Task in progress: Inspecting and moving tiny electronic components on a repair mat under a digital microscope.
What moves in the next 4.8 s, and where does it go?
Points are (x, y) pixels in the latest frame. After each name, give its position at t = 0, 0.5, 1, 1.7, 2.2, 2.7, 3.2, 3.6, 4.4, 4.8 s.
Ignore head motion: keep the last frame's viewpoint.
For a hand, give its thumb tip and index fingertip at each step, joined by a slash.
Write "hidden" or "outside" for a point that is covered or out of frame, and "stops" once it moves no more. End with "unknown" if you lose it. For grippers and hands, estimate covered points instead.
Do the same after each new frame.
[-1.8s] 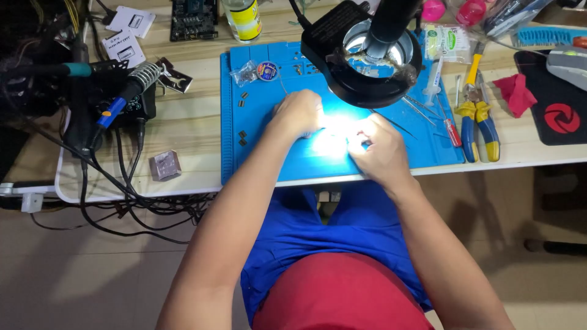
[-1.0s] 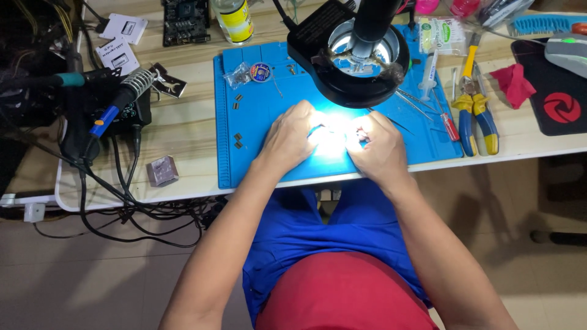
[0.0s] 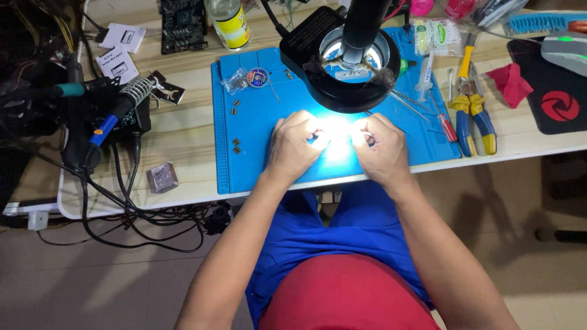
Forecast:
thin silver precision tool: (367, 138) hidden hidden (352, 139) (347, 141) (350, 140) (358, 137) (354, 134) (348, 133) (348, 136)
left hand: (324, 132)/(315, 139) (339, 140)/(328, 138) (319, 141)/(316, 124) (315, 135)/(308, 134) (310, 134)/(305, 141) (307, 136)/(306, 141) (314, 136)/(312, 134) (307, 142)/(307, 141) (320, 158)/(314, 154) (319, 158)/(314, 156)
right hand: (358, 131)/(365, 142) (359, 129)/(356, 145) (354, 131)/(357, 140) (343, 136)/(353, 142) (341, 142)/(352, 148) (343, 138)/(352, 146) (350, 133)/(360, 141) (348, 131)/(357, 140) (341, 130)/(352, 139) (337, 134)/(350, 140)

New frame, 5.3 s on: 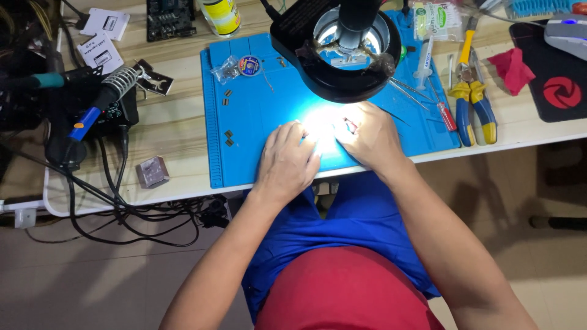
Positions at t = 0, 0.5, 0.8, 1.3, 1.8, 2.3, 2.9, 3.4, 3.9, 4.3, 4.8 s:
thin silver precision tool: (349, 125) (354, 125) (359, 124) (360, 122) (356, 123) (356, 125) (357, 123) (357, 123) (362, 122) (357, 126) (356, 128)
left hand: (315, 149)/(309, 148) (316, 149)/(310, 148) (314, 134)/(307, 137) (314, 122)/(308, 124) (318, 137)/(307, 137) (319, 135)/(308, 139) (319, 124)/(314, 117) (324, 129)/(315, 126) (321, 130)/(312, 130) (320, 132)/(311, 138) (345, 163)/(325, 153)
right hand: (336, 118)/(351, 128) (344, 118)/(355, 130) (350, 118)/(357, 130) (354, 116)/(363, 129) (350, 117)/(359, 131) (351, 120)/(361, 132) (355, 120)/(360, 130) (355, 120)/(358, 127) (360, 117)/(359, 123) (350, 123)/(359, 132) (346, 124)/(359, 135)

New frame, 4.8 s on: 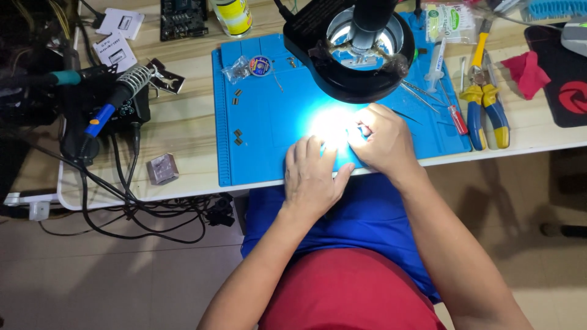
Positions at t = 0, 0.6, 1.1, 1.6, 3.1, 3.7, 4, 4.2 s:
left hand: (351, 164)/(332, 153) (352, 163)/(333, 148) (354, 164)/(334, 148) (353, 165)/(333, 150) (327, 131)/(321, 126) (320, 124)/(322, 123) stops

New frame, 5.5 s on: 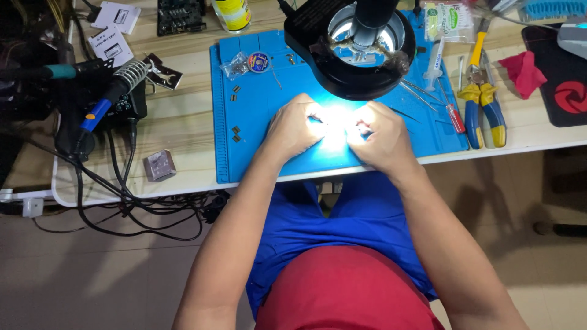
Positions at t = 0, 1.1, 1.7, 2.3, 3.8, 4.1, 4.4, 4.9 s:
thin silver precision tool: (362, 127) (356, 132) (368, 126) (372, 123) (373, 123) (369, 125) (367, 122) (368, 120)
left hand: (321, 127)/(324, 121) (322, 129)/(323, 122) (327, 129)/(318, 127) (342, 127)/(343, 112) (331, 127)/(332, 118) (330, 126)/(333, 120) stops
right hand: (354, 124)/(364, 134) (351, 130)/(360, 139) (360, 119)/(367, 129) (365, 120)/(362, 120) (365, 119)/(366, 119) (360, 123)/(363, 126) (359, 119)/(363, 124) (361, 119)/(363, 118)

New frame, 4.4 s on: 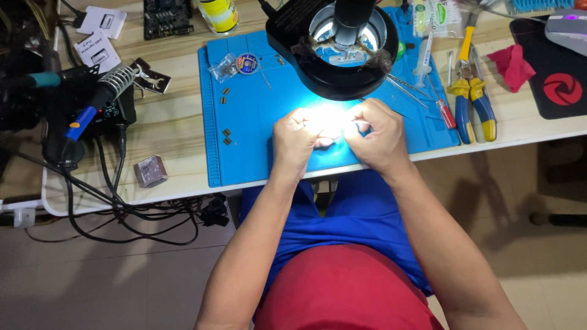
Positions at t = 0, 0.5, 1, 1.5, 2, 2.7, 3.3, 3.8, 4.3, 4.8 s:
thin silver precision tool: (358, 123) (359, 120) (361, 112) (355, 126) (351, 132) (364, 128) (357, 133) (358, 131) (357, 136) (353, 133)
right hand: (350, 120)/(354, 125) (352, 120)/(354, 119) (362, 114)/(358, 111) (346, 123)/(350, 126) (343, 125)/(350, 134) (352, 120)/(351, 119) (349, 131)/(351, 128) (346, 128)/(350, 126) (346, 131)/(351, 135) (347, 132)/(350, 134)

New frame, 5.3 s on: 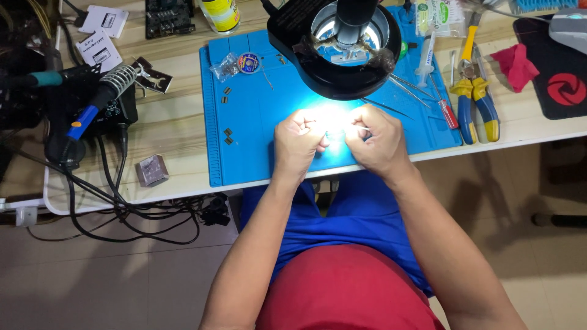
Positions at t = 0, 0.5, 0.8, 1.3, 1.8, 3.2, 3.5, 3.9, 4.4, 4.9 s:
thin silver precision tool: (358, 127) (357, 128) (356, 130) (355, 130) (354, 129) (354, 127) (356, 127) (356, 128) (358, 126) (402, 92)
left hand: (321, 129)/(323, 125) (323, 129)/(326, 124) (323, 132)/(327, 125) (323, 130)/(325, 126) (324, 119)/(321, 119) stops
right hand: (349, 125)/(354, 129) (353, 125)/(352, 124) (352, 127)/(353, 128) (350, 131)/(352, 132) (346, 127)/(362, 139) (349, 124)/(354, 130) (349, 124)/(356, 131) (349, 125)/(356, 131) (350, 125)/(358, 130) (411, 101)/(403, 90)

